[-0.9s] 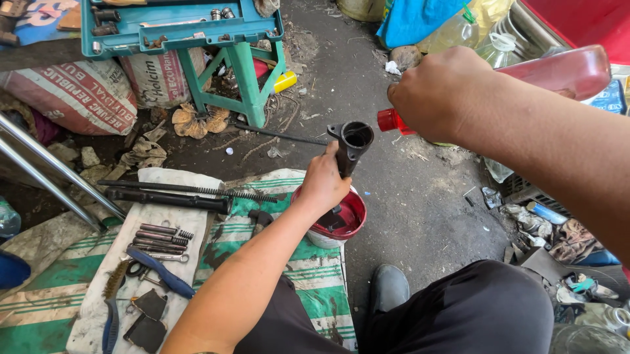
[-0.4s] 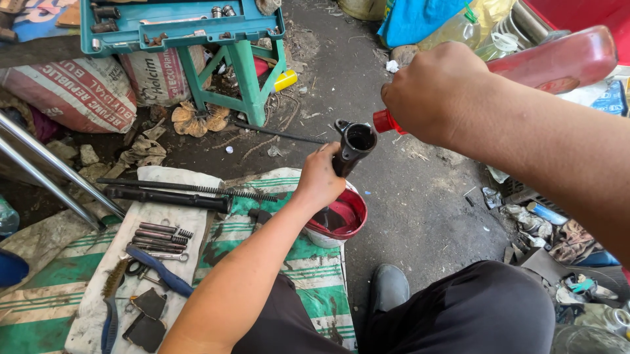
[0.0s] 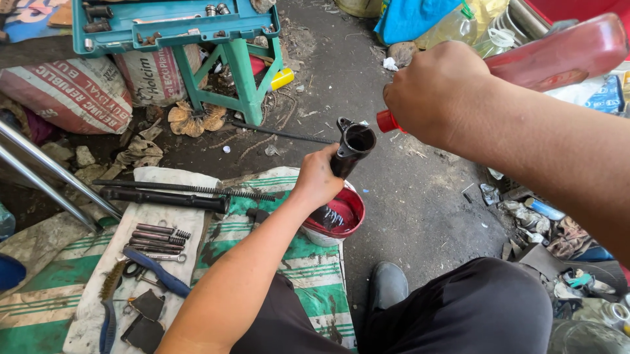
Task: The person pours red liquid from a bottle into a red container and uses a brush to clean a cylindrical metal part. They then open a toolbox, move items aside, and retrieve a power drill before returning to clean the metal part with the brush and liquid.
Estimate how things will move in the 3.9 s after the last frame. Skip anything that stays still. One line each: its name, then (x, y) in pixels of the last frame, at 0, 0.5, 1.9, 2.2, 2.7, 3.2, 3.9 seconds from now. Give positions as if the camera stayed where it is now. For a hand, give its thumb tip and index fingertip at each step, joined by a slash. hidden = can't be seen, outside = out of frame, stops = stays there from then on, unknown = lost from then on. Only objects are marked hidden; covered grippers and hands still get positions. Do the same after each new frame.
plastic bottle of red liquid: (522, 67) (492, 84) (471, 77) (456, 69) (442, 72) (461, 75) (471, 77)
left hand: (334, 177)/(348, 156) (337, 174)/(350, 150) (334, 178)/(350, 154) (332, 178)/(351, 154) stops
right hand: (424, 103)/(416, 108) (429, 104)/(425, 113) (414, 116)/(410, 131) (411, 107)/(424, 115) (414, 106)/(416, 94) (401, 109)/(417, 95) (409, 110)/(423, 109)

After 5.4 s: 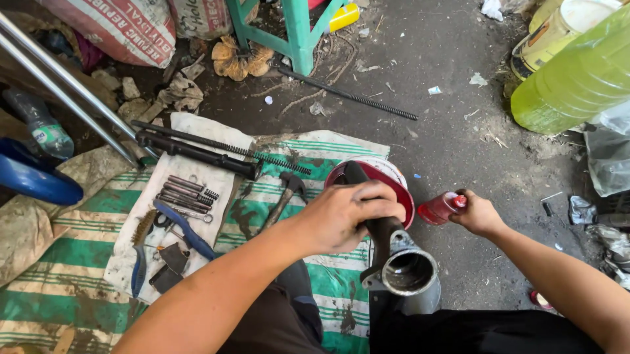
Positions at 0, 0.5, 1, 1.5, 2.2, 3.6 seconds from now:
black cylindrical metal fork tube: (384, 233) (390, 242) (409, 274) (368, 179) (432, 178) (461, 190)
plastic bottle of red liquid: (440, 207) (430, 210) (442, 236) (445, 213) hidden hidden
left hand: (369, 225)/(399, 217) (370, 235)/(400, 223) (389, 261)/(424, 258) (379, 201)/(371, 166) (417, 203)/(437, 158) (437, 212)/(468, 172)
right hand: (446, 218)/(454, 193) (447, 217)/(457, 192) (477, 213)/(485, 176) (434, 222)/(463, 195) (624, 241)/outside outside

